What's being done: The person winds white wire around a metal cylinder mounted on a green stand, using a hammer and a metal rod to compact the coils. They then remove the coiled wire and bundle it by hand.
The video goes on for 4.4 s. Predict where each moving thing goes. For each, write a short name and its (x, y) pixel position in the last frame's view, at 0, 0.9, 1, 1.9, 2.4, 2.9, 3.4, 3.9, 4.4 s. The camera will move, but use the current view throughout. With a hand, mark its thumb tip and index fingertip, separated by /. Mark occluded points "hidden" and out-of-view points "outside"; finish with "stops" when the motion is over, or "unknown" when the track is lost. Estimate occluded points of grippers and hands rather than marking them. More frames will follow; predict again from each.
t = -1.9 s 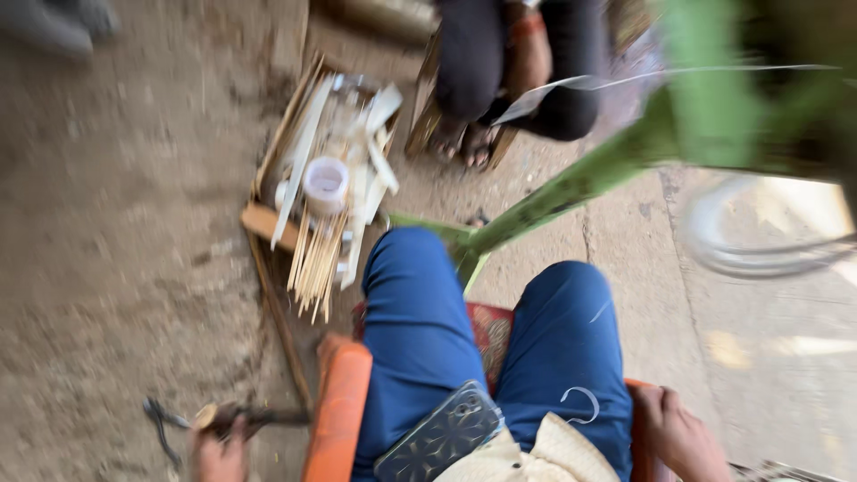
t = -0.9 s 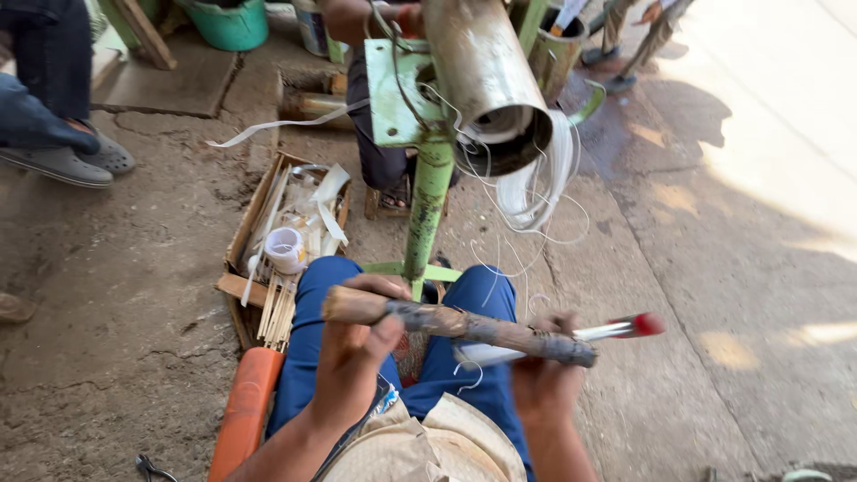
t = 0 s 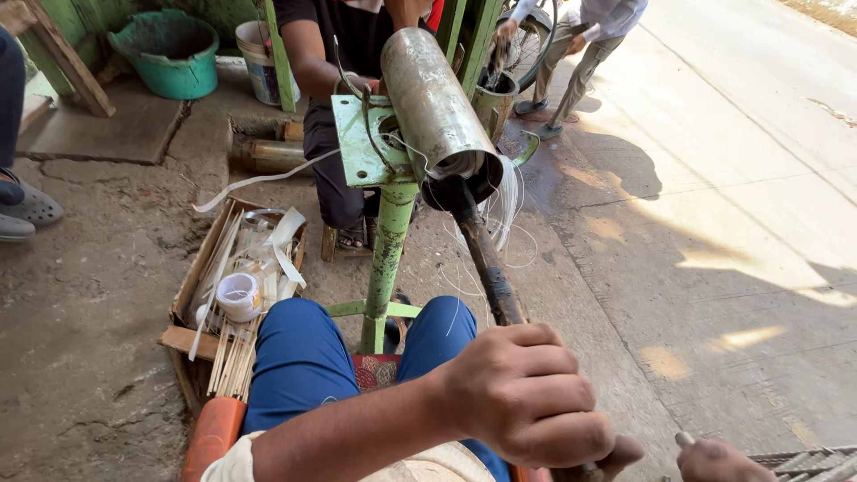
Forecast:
dark worn rod: (508, 311) (534, 286) (530, 285) (453, 286) (514, 286) (466, 298) (521, 283) (600, 376) (535, 385)
small mallet with red tips and a steel handle: (703, 458) (695, 450) (673, 449) (505, 285) (548, 250) (507, 263) (554, 249) (601, 351) (549, 354)
left hand: (626, 448)/(577, 431) (662, 383)/(628, 381) (656, 385)/(626, 384) (512, 384)/(483, 379) (592, 366)/(558, 373) (511, 400)/(489, 393) (603, 356)/(578, 362) (564, 265)/(546, 235) (490, 180)/(458, 168)
right hand: (738, 400)/(738, 395) (692, 379)/(690, 378) (653, 373)/(654, 377) (511, 309)/(522, 305) (580, 249)/(576, 257) (523, 272)/(514, 248) (569, 259)/(561, 233) (610, 353)/(587, 320) (530, 346)/(530, 339)

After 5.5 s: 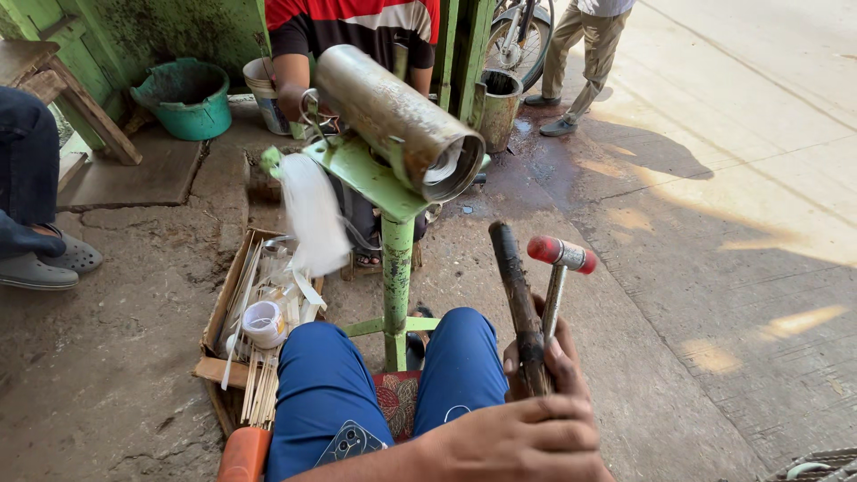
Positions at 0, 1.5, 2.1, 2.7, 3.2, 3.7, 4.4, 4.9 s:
dark worn rod: (529, 335) (499, 284) (492, 271) (472, 268) (415, 287) (483, 268) (420, 290) (490, 262)
small mallet with red tips and a steel handle: (550, 315) (797, 468) (753, 457) (818, 389) (488, 244) (655, 125) (496, 248) (528, 205)
left hand: (575, 481)/(597, 476) (651, 394)/(623, 378) (616, 345)/(600, 340) (581, 350)/(555, 363) (468, 394)/(446, 384) (564, 324)/(548, 338) (471, 404)/(452, 385) (571, 323)/(552, 330)
right hand: (560, 339)/(535, 304) (621, 405)/(618, 360) (807, 439)/(809, 381) (828, 413)/(841, 350) (562, 242)/(539, 250) (587, 186)/(579, 138) (511, 260)/(502, 229) (572, 205)/(569, 171)

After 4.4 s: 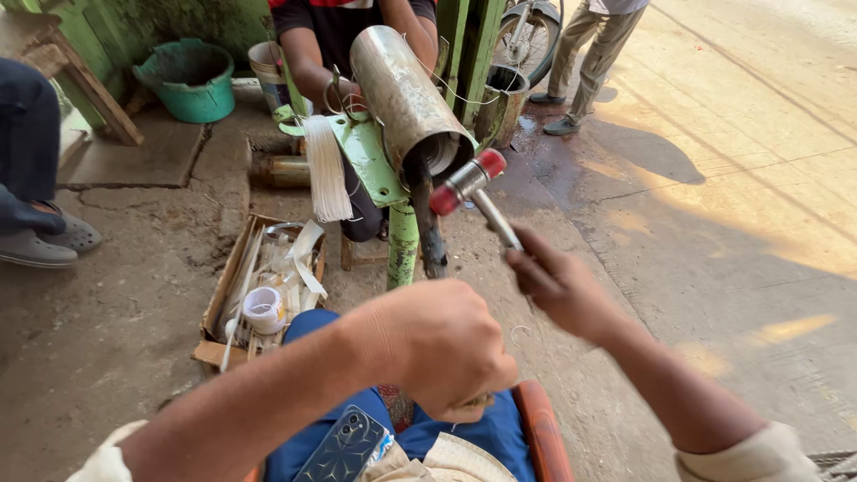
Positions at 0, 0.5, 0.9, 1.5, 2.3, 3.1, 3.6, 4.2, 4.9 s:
dark worn rod: (437, 274) (505, 251) (551, 324) (544, 345) (531, 343) (553, 334) (438, 319) (396, 300) (448, 295)
small mallet with red tips and a steel handle: (509, 238) (544, 196) (590, 317) (563, 331) (546, 322) (578, 308) (579, 343) (752, 377) (551, 176)
hollow metal cylinder: (410, 106) (410, 106) (410, 106) (449, 114) (451, 123) (431, 125) stops
green swivel cradle plate with hooks: (382, 157) (382, 157) (382, 157) (418, 165) (435, 172) (396, 151) stops
left hand: (484, 387)/(465, 368) (583, 313)/(564, 319) (620, 466)/(657, 437) (446, 176)/(427, 131) (431, 154)/(452, 107) (555, 431)/(570, 374) (471, 468)/(453, 449) (439, 424)/(396, 403) (512, 396)/(481, 398)
right hand: (524, 251)/(514, 220) (588, 198)/(587, 164) (567, 321)/(551, 292) (544, 321)/(553, 294) (527, 315)/(535, 293) (576, 331)/(560, 303) (592, 359)/(575, 313) outside/(753, 376) (539, 207)/(543, 116)

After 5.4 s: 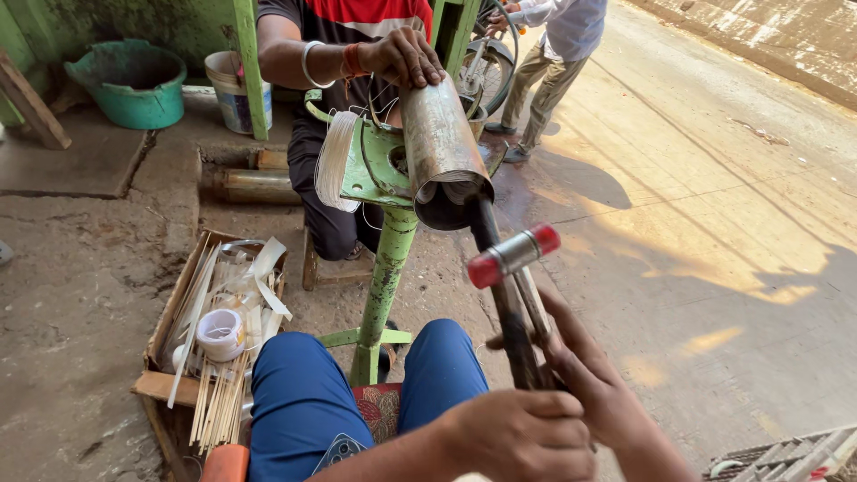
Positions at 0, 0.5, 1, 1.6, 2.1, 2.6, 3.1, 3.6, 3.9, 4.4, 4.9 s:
dark worn rod: (516, 335) (537, 361) (527, 367) (526, 367) (524, 365) (523, 365) (521, 367) (523, 367) (524, 365) (520, 368) (519, 370)
small mallet with red tips and a steel handle: (540, 321) (538, 357) (535, 354) (536, 356) (535, 350) (534, 354) stops
hollow metal cylinder: (445, 145) (446, 137) (421, 135) (424, 132) (449, 137) (444, 137) (452, 140) (476, 139) stops
green swivel cradle plate with hooks: (403, 165) (404, 165) (419, 183) (409, 186) (446, 174) (445, 173) (455, 172) (463, 174) stops
left hand: (579, 473)/(567, 466) (498, 201)/(492, 165) (382, 155)/(364, 104) (512, 162)/(503, 138) (452, 162)/(458, 145) (437, 156)/(456, 135) (434, 158)/(450, 145) (518, 178)/(499, 163) (487, 114)/(498, 55) (470, 220)/(461, 183) (489, 254)/(486, 239)
right hand: (555, 338)/(534, 293) (544, 338)/(530, 342) (529, 343)/(521, 324) (529, 344)/(526, 327) (526, 343)/(523, 329) (525, 346)/(525, 332) (524, 345)/(518, 340) (525, 346)/(520, 336) (527, 342)/(525, 330) (522, 347)/(517, 341) (522, 347)/(517, 337)

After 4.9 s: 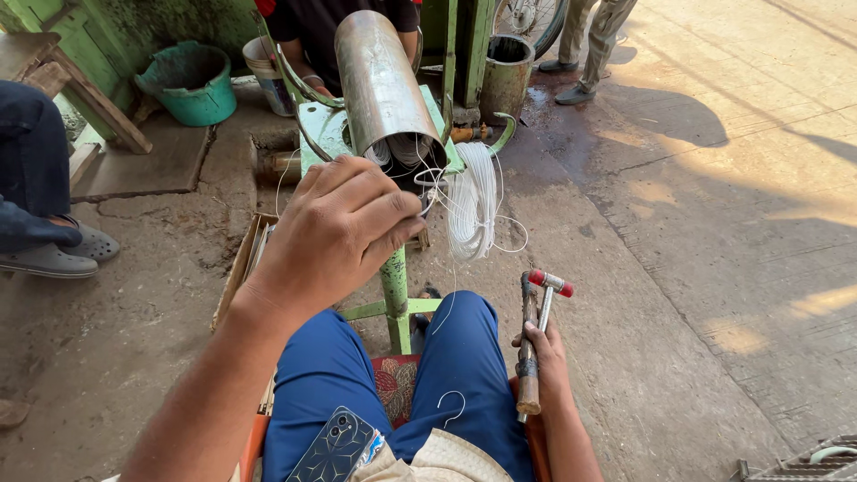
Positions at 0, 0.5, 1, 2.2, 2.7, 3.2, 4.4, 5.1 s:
dark worn rod: (528, 344) (527, 342) (533, 340) (532, 317) (480, 337) (397, 271) (338, 277) (390, 264)
small mallet with red tips and a steel handle: (541, 328) (541, 326) (555, 328) (557, 300) (541, 328) (610, 327) (510, 264) (436, 155)
left hand: (413, 232)/(408, 215) (393, 172)/(413, 160) (463, 179)/(432, 138) (407, 124)/(343, 72) (503, 447)/(517, 441) (473, 388)/(433, 363) (410, 367)/(370, 362) (467, 321)/(437, 336)
right hand: (528, 320)/(529, 308) (528, 319)/(529, 307) (518, 343)/(527, 295) (522, 310)/(527, 250) (523, 330)/(463, 286) (606, 323)/(592, 281) (527, 284)/(517, 243) (457, 200)/(405, 139)

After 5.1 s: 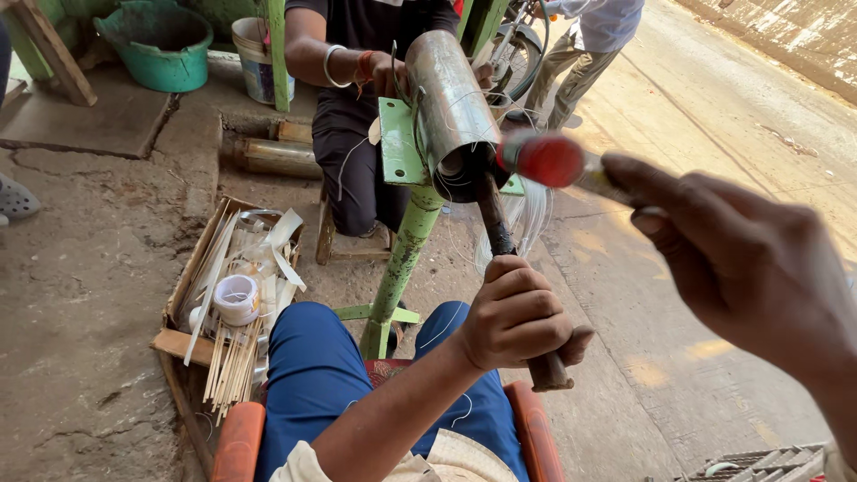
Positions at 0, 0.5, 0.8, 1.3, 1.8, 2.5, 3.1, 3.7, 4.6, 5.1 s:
dark worn rod: (509, 268) (541, 292) (483, 397) (222, 443) hidden hidden hidden hidden hidden hidden
small mallet with red tips and a steel handle: (623, 185) (618, 227) (643, 367) (341, 398) (169, 480) hidden hidden hidden hidden hidden
hank of white wire: (522, 221) (522, 221) (522, 221) (522, 221) (522, 221) (522, 221) (522, 221) (522, 221) (522, 221) (546, 203)
left hand: (585, 324)/(555, 335) (628, 374)/(585, 378) (540, 468)/(553, 472) (307, 410)/(299, 383) (182, 458)/outside (405, 213)/(387, 165) (476, 150)/(497, 113) (477, 139)/(492, 110) (453, 246)/(443, 231) (580, 179)/(567, 180)
right hand: (626, 223)/(600, 167) (644, 269)/(622, 211) (634, 371)/(629, 347) (423, 439)/(414, 376) (526, 382)/(528, 351) (482, 163)/(498, 115) (509, 153)/(520, 133) (500, 144)/(517, 130) (599, 280)/(594, 267) (552, 361)/(545, 349)

